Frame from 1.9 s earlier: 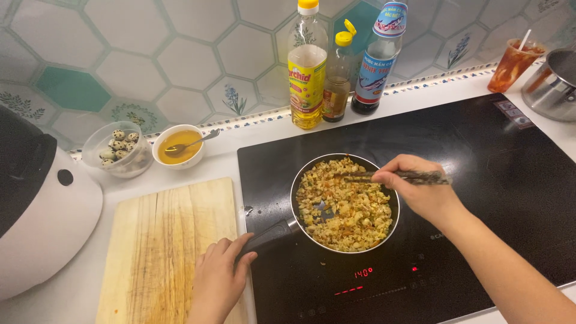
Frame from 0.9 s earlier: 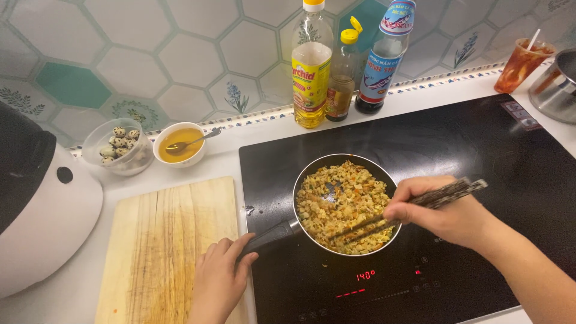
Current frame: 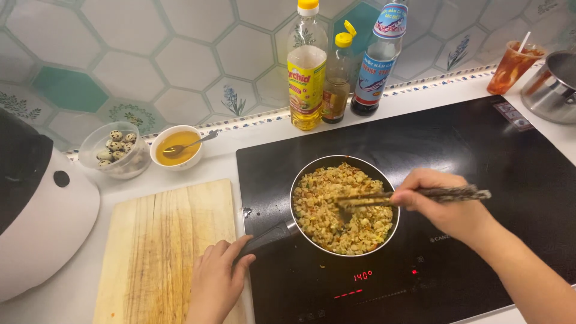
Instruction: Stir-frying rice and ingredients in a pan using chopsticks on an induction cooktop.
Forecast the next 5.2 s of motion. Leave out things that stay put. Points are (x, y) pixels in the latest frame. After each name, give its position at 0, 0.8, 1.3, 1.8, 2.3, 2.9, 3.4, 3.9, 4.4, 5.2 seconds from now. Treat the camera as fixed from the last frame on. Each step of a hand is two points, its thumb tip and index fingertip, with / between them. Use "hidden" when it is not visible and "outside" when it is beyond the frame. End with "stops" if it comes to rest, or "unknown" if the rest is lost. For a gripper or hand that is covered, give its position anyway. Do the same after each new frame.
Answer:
pair of dark patterned chopsticks: (412, 197) (414, 182) (367, 186) (400, 172) (420, 182) (373, 181) (399, 190) (393, 190) (412, 196) (419, 209)
right hand: (398, 199)/(399, 202) (397, 181)/(398, 182) (353, 178)/(353, 183) (379, 170)/(383, 173) (402, 179)/(399, 179) (355, 182)/(357, 183) (377, 187)/(382, 195) (375, 188)/(373, 190) (393, 194)/(394, 197) (399, 211)/(402, 213)

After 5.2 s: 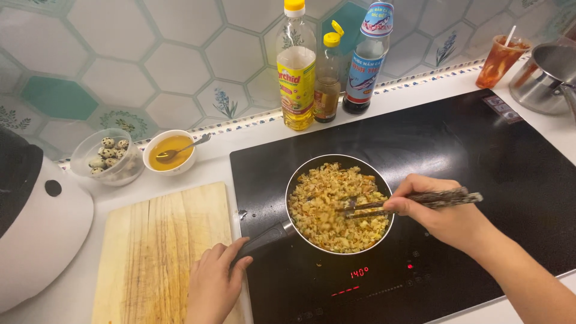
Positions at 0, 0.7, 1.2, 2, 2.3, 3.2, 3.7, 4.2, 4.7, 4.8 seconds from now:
pair of dark patterned chopsticks: (409, 204) (411, 204) (414, 180) (373, 165) (367, 184) (377, 207) (400, 183) (409, 191) (420, 205) (409, 215)
right hand: (391, 207)/(393, 209) (392, 189)/(391, 200) (394, 183)/(397, 180) (357, 164)/(360, 165) (351, 188)/(351, 190) (360, 209)/(356, 208) (381, 183)/(383, 182) (394, 198)/(392, 192) (400, 213)/(397, 211) (389, 224)/(391, 223)

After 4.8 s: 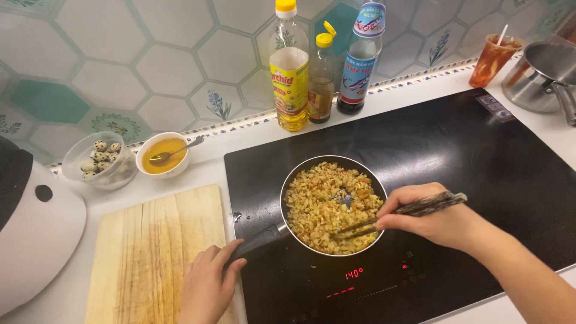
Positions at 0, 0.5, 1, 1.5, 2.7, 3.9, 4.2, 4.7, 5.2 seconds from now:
pair of dark patterned chopsticks: (400, 215) (411, 202) (419, 178) (415, 191) (391, 195) (394, 157) (376, 181) (403, 172) (378, 201)
right hand: (381, 225)/(383, 224) (390, 201)/(390, 204) (405, 179)/(404, 178) (396, 177)/(404, 192) (372, 202)/(377, 199) (370, 153)/(374, 160) (360, 178)/(364, 184) (384, 170)/(385, 172) (362, 202)/(361, 204)

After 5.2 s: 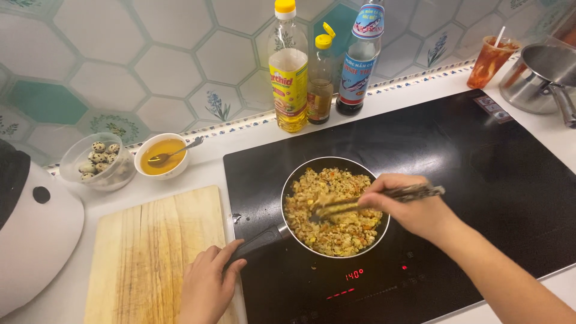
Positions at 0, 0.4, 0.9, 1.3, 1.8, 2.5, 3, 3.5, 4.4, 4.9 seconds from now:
pair of dark patterned chopsticks: (380, 200) (398, 193) (414, 168) (379, 181) (391, 164) (394, 180) (382, 210) (398, 198) (413, 196) (388, 197)
left hand: (242, 263)/(239, 244) (242, 261)/(239, 242) (242, 263)/(238, 243) (242, 262)/(238, 244) (242, 262)/(239, 243) (241, 263)/(238, 244) (241, 263)/(239, 244) (242, 263)/(239, 244) (338, 314)/(346, 300) (254, 266)/(245, 234)
right hand: (364, 201)/(364, 203) (379, 187)/(382, 193) (393, 162)/(394, 164) (360, 175)/(363, 184) (373, 155)/(377, 163) (380, 176)/(380, 178) (364, 209)/(361, 211) (380, 200)/(379, 202) (394, 193)/(395, 195) (370, 194)/(372, 197)

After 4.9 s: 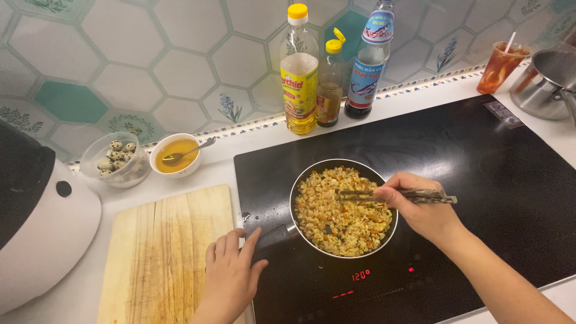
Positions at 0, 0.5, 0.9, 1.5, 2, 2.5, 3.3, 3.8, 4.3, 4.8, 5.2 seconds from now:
pair of dark patterned chopsticks: (396, 197) (400, 181) (381, 194) (418, 183) (399, 206) (420, 201) (388, 198) (392, 169) (362, 204) (381, 197) (389, 192)
right hand: (378, 194)/(381, 197) (382, 176)/(381, 179) (367, 194)/(370, 198) (398, 181)/(398, 183) (382, 209)/(383, 210) (397, 199)/(396, 203) (367, 198)/(370, 202) (376, 167)/(376, 168) (351, 202)/(349, 208) (362, 196)/(365, 202) (372, 193)/(371, 195)

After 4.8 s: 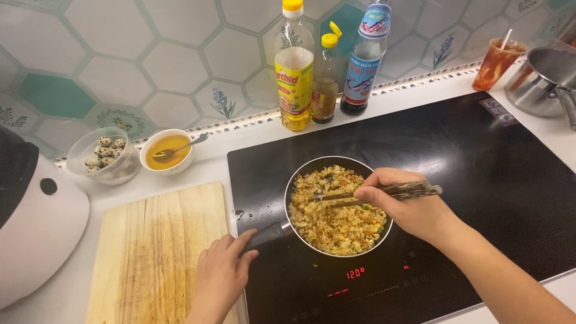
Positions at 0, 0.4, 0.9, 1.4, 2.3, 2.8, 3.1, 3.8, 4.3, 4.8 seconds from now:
pair of dark patterned chopsticks: (378, 195) (387, 190) (381, 206) (397, 187) (412, 206) (426, 187) (427, 207) (402, 189) (384, 175) (368, 197)
right hand: (359, 194)/(361, 200) (369, 191)/(368, 193) (361, 206)/(360, 207) (377, 189)/(376, 187) (398, 209)/(398, 209) (408, 190)/(410, 189) (411, 211)/(410, 212) (382, 193)/(381, 191) (370, 168)/(372, 176) (353, 187)/(354, 196)

